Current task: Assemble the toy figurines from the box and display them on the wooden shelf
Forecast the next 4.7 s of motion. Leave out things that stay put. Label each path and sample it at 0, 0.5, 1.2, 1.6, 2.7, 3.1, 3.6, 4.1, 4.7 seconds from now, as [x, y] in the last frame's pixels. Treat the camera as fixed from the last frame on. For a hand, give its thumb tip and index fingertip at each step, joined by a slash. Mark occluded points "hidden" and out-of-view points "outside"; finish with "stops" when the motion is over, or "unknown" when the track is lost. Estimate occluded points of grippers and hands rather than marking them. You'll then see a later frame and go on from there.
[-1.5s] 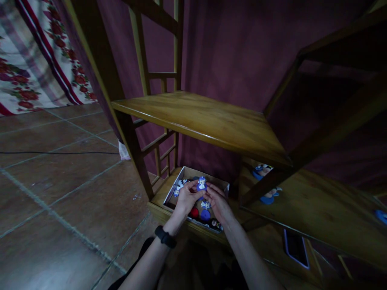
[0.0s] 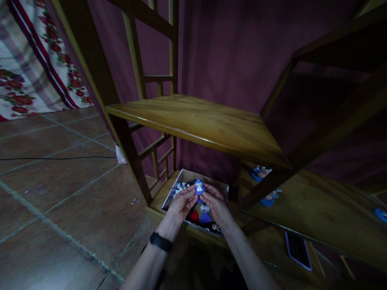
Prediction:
purple and white figurine on a purple base: [199, 188] [197, 187] [201, 187] [200, 185] [201, 189] [199, 191] [196, 208] [205, 242] outside
left hand: [196, 192]/[196, 187] [194, 191]/[194, 188] [196, 191]/[196, 186] [197, 192]/[197, 185] [203, 199]/[201, 186] [203, 203]/[201, 195] [202, 222]/[195, 206] [208, 267]/[201, 242] outside/[209, 275]
right hand: [205, 193]/[205, 185] [202, 193]/[203, 185] [203, 193]/[203, 186] [204, 192]/[204, 186] [204, 196]/[204, 187] [203, 200]/[204, 189] [203, 221]/[203, 206] [211, 265]/[210, 242] outside/[220, 287]

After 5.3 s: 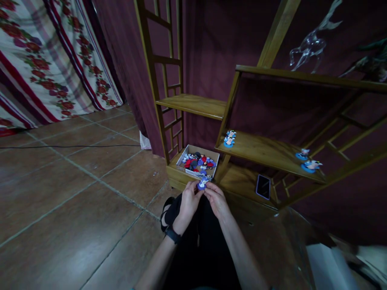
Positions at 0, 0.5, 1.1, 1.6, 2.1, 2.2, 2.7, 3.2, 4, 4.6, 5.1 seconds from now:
purple and white figurine on a purple base: [202, 184] [210, 181] [231, 174] [260, 165] [250, 135] [246, 133] [244, 136] stops
purple and white figurine: hidden hidden hidden hidden hidden hidden hidden hidden hidden [205, 160] [198, 155]
left hand: [204, 190]/[203, 183] [212, 190]/[208, 183] [231, 181]/[226, 173] [257, 174]/[255, 164] [231, 178]/[229, 172] [226, 178]/[224, 173] [212, 180]/[212, 176] [200, 178]/[200, 175] [182, 152]/[180, 149] [184, 151]/[184, 149] [195, 154]/[195, 155]
right hand: [206, 189]/[206, 184] [215, 187]/[214, 182] [235, 178]/[234, 172] [259, 166]/[261, 162] [247, 136]/[250, 134] [244, 137]/[246, 135] [243, 138]/[244, 137] [243, 138]/[244, 138] [205, 163]/[202, 160] [205, 160]/[205, 158] [197, 157]/[198, 154]

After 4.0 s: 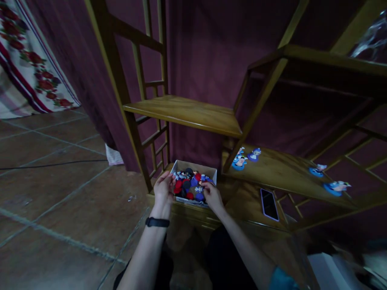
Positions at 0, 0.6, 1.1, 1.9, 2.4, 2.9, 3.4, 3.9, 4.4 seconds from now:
purple and white figurine: hidden [201, 180] [194, 178] [203, 173] [205, 172] [205, 171] [202, 168] [198, 169] [196, 170]
round purple figurine base: [200, 197] [200, 197] [200, 197] [200, 197] [198, 190] [196, 182] [194, 174] stops
left hand: [173, 178]/[169, 174] [175, 175]/[174, 171] [191, 178]/[190, 178] [193, 178]/[193, 177] [201, 194]/[204, 195] unknown
right hand: [206, 190]/[200, 185] [201, 181]/[201, 177] [194, 182]/[194, 177] [203, 169]/[205, 169] [205, 169]/[207, 168] [206, 168]/[207, 168] [202, 168]/[204, 168] [198, 169]/[200, 168] [197, 170]/[199, 168]

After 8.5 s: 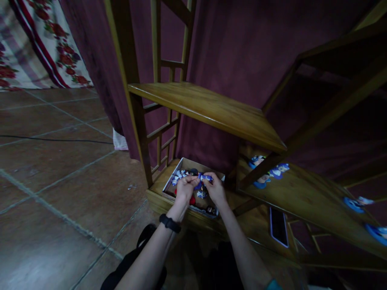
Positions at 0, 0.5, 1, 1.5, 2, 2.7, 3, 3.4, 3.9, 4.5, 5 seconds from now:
purple and white figurine: [206, 178] [208, 178] [206, 178] [197, 175] [200, 176] [200, 173] [201, 176] [202, 177] hidden hidden [195, 175]
left hand: [202, 180]/[200, 179] [203, 179]/[202, 178] [203, 180]/[199, 179] [197, 180]/[194, 177] [200, 181]/[195, 179] [200, 178]/[199, 170] [199, 180]/[201, 174] [197, 183]/[202, 172] [202, 186]/[207, 178] [204, 188]/[208, 182] [197, 179]/[195, 174]

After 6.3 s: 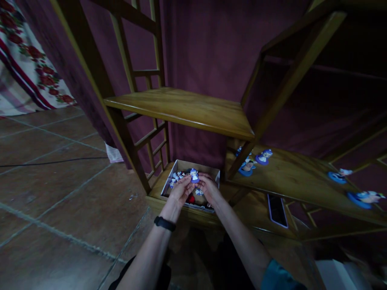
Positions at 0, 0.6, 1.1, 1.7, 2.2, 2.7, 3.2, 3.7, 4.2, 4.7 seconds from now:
purple and white figurine: [194, 174] [200, 191] [224, 236] outside outside outside outside outside outside outside
round purple figurine base: [195, 180] [201, 199] [221, 247] outside outside outside outside outside outside outside
left hand: [192, 179]/[191, 177] [196, 195]/[195, 192] [220, 250]/[214, 239] outside outside outside outside outside outside outside
right hand: [199, 177]/[200, 175] [206, 194]/[206, 192] [232, 260]/[227, 239] outside outside outside outside outside outside outside

